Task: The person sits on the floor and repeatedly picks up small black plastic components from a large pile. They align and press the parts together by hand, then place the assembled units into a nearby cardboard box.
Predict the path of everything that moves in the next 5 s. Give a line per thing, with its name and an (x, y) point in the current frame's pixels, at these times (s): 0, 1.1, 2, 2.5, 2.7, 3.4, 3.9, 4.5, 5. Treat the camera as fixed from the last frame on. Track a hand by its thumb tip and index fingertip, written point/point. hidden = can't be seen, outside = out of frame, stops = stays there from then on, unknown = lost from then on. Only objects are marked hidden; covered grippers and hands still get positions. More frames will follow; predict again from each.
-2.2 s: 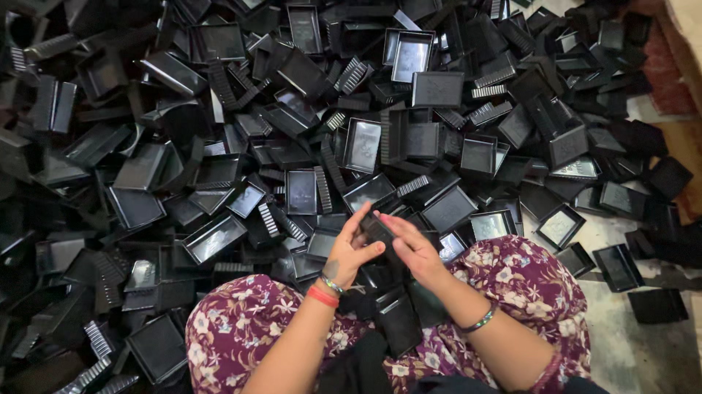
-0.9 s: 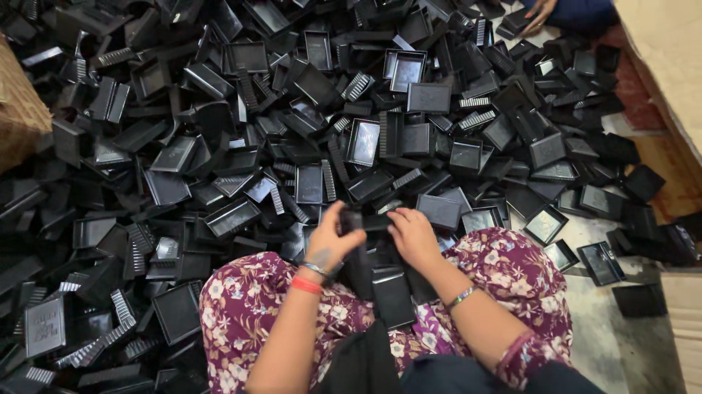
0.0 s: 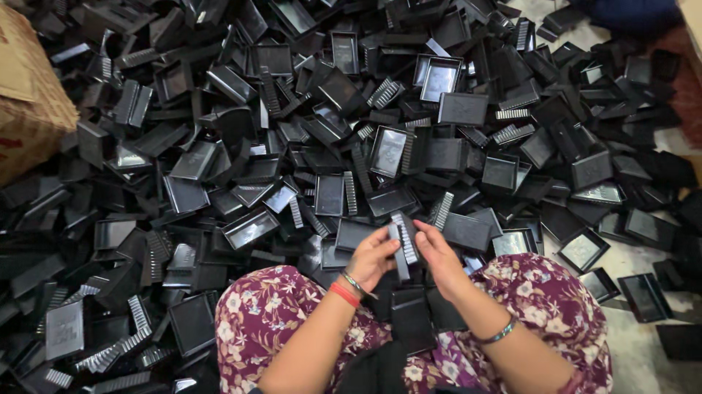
black plastic case: (404, 243) (414, 224) (445, 229) (468, 233) (468, 233) (468, 233) hidden hidden hidden
black plastic case: hidden hidden (445, 225) (403, 237) (392, 244) (454, 257) (449, 259) (458, 226) (458, 226)
left hand: (397, 241)/(403, 225) (366, 216)/(370, 217) (378, 221)/(368, 203) (384, 257)/(370, 211) (389, 258)/(378, 220) (451, 309)/(429, 253) (429, 278)/(431, 262) (303, 196)/(302, 189) (389, 241)/(387, 226)
right hand: (418, 236)/(413, 223) (428, 232)/(435, 216) (462, 207)/(437, 208) (412, 254)/(401, 232) (410, 264)/(394, 239) (473, 215)/(453, 221) (445, 217)/(438, 229) (458, 208)/(478, 188) (421, 249)/(392, 246)

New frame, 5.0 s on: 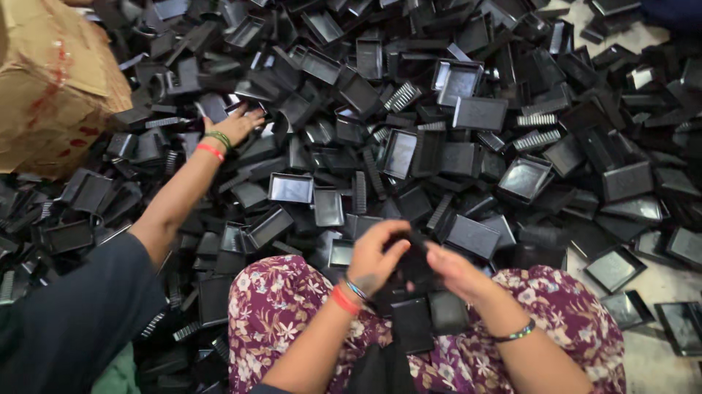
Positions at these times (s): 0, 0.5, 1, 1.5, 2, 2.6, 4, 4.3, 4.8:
black plastic case: (411, 257) (462, 214) (452, 218) (426, 233) (398, 224) (412, 245) (475, 237) stops
black plastic case: hidden hidden hidden hidden hidden hidden (428, 228) (411, 239) (419, 249)
left hand: (401, 244)/(401, 229) (371, 246)/(376, 237) (396, 230)/(389, 224) (418, 274)/(410, 252) (405, 251)/(385, 220) (408, 235)/(391, 237) (389, 223)/(371, 205) (420, 256)/(413, 220) (412, 250)/(404, 232)
right hand: (433, 254)/(407, 249) (483, 211)/(451, 211) (459, 216)/(453, 207) (420, 239)/(431, 215) (418, 249)/(415, 227) (436, 242)/(435, 232) (429, 248)/(429, 222) (432, 253)/(424, 235) (450, 264)/(433, 238)

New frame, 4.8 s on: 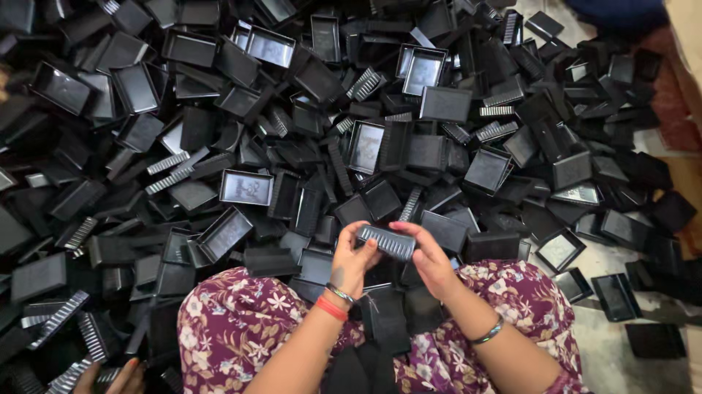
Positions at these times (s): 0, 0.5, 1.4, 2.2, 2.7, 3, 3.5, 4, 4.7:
black plastic case: (385, 241) (446, 232) (426, 222) (426, 222) hidden hidden hidden hidden hidden
black plastic case: hidden hidden (446, 214) (388, 236) (427, 252) (419, 237) (482, 239) (472, 228) (472, 228)
black plastic case: hidden hidden hidden hidden hidden hidden hidden (417, 241) (395, 256)
left hand: (378, 242)/(369, 224) (341, 253)/(347, 247) (403, 210)/(392, 203) (389, 257)/(368, 207) (425, 274)/(413, 243) (409, 253)/(402, 236) (329, 213)/(310, 203) (379, 247)/(362, 233) (392, 251)/(386, 235)
right hand: (418, 255)/(399, 229) (468, 219)/(481, 232) (457, 201)/(442, 199) (391, 246)/(388, 218) (462, 214)/(445, 215) (451, 215)/(437, 211) (501, 211)/(527, 193) (417, 229)/(414, 206) (391, 254)/(390, 226)

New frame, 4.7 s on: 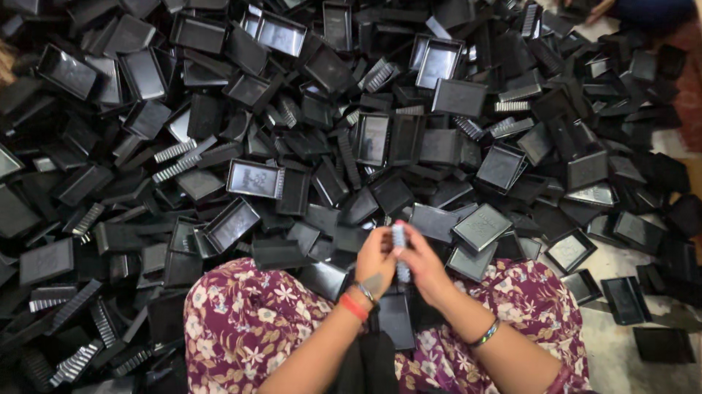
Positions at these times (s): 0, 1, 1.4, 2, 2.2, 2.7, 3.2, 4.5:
black plastic case: (400, 252) (413, 229) (401, 240) (382, 247) (391, 242) (430, 224) stops
left hand: (398, 246)/(392, 230) (411, 255)/(400, 250) (399, 253)/(384, 235) (366, 211)/(356, 224) (365, 212)/(365, 220) (392, 270)/(384, 257) (364, 215)/(346, 204) (379, 232)/(369, 207)
right hand: (397, 249)/(396, 221) (416, 241)/(417, 212) (409, 241)/(404, 217) (393, 252)/(390, 238) (411, 240)/(417, 224) (426, 247)/(436, 230) (403, 247)/(418, 213) (409, 234)/(399, 217)

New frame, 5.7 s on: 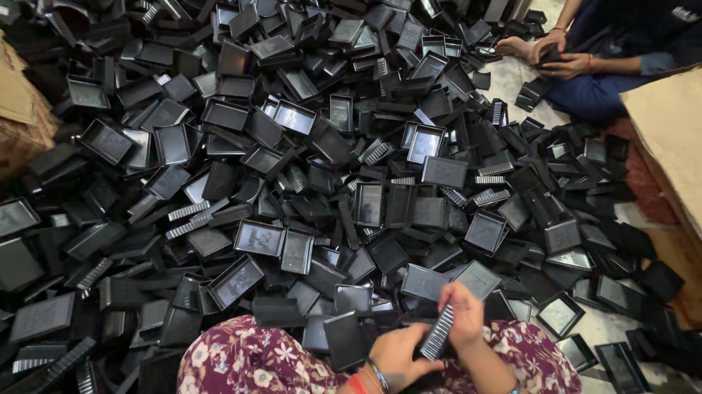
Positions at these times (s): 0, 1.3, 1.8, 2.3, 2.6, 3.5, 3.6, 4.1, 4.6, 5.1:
black plastic case: (438, 332) (482, 304) stops
black plastic case: hidden hidden (376, 341) (390, 307) (401, 295) (390, 303) (386, 302) (393, 302) (400, 302) (391, 304)
left hand: (439, 365)/(430, 331) (359, 325)/(356, 307) (385, 305)/(382, 298) (331, 269)/(332, 262) (351, 281)/(348, 270) (394, 326)/(383, 278) (396, 325)/(382, 280) (390, 301)/(380, 274) (385, 314)/(377, 270) (381, 305)/(373, 282)
right hand: (464, 287)/(447, 295) (382, 357)/(375, 343) (368, 356)/(380, 296) (378, 326)/(390, 285) (396, 309)/(392, 283) (399, 315)/(393, 288) (401, 318)/(392, 291) (399, 322)/(400, 296) (418, 319)/(406, 294) (396, 336)/(398, 296)

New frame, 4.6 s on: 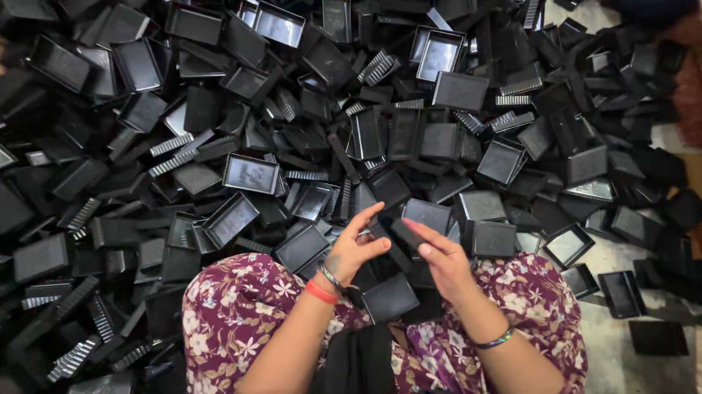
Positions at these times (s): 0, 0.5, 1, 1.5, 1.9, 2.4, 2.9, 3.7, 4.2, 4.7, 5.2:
black plastic case: (404, 235) (394, 237) (404, 228) (451, 265) (522, 270) (503, 256) stops
black plastic case: hidden hidden hidden hidden hidden (352, 215) (370, 205) (387, 221) (388, 220) (378, 223) (403, 239)
left hand: (389, 245)/(381, 203) (385, 237)/(377, 215) (393, 232)/(379, 219) (404, 250)/(397, 234) (402, 264)/(401, 253) (340, 215)/(339, 183) (329, 196)/(355, 174) (371, 212)/(377, 191) (381, 221)/(373, 197) (372, 220)/(363, 203) (390, 218)/(381, 217)
right hand: (422, 249)/(411, 226) (399, 265)/(402, 228) (419, 232)/(422, 218) (489, 234)/(477, 236) (463, 244)/(468, 228) (426, 223)/(429, 185) (408, 198)/(405, 182) (398, 235)/(399, 205) (405, 227)/(400, 210) (386, 252)/(389, 218) (414, 232)/(416, 220)

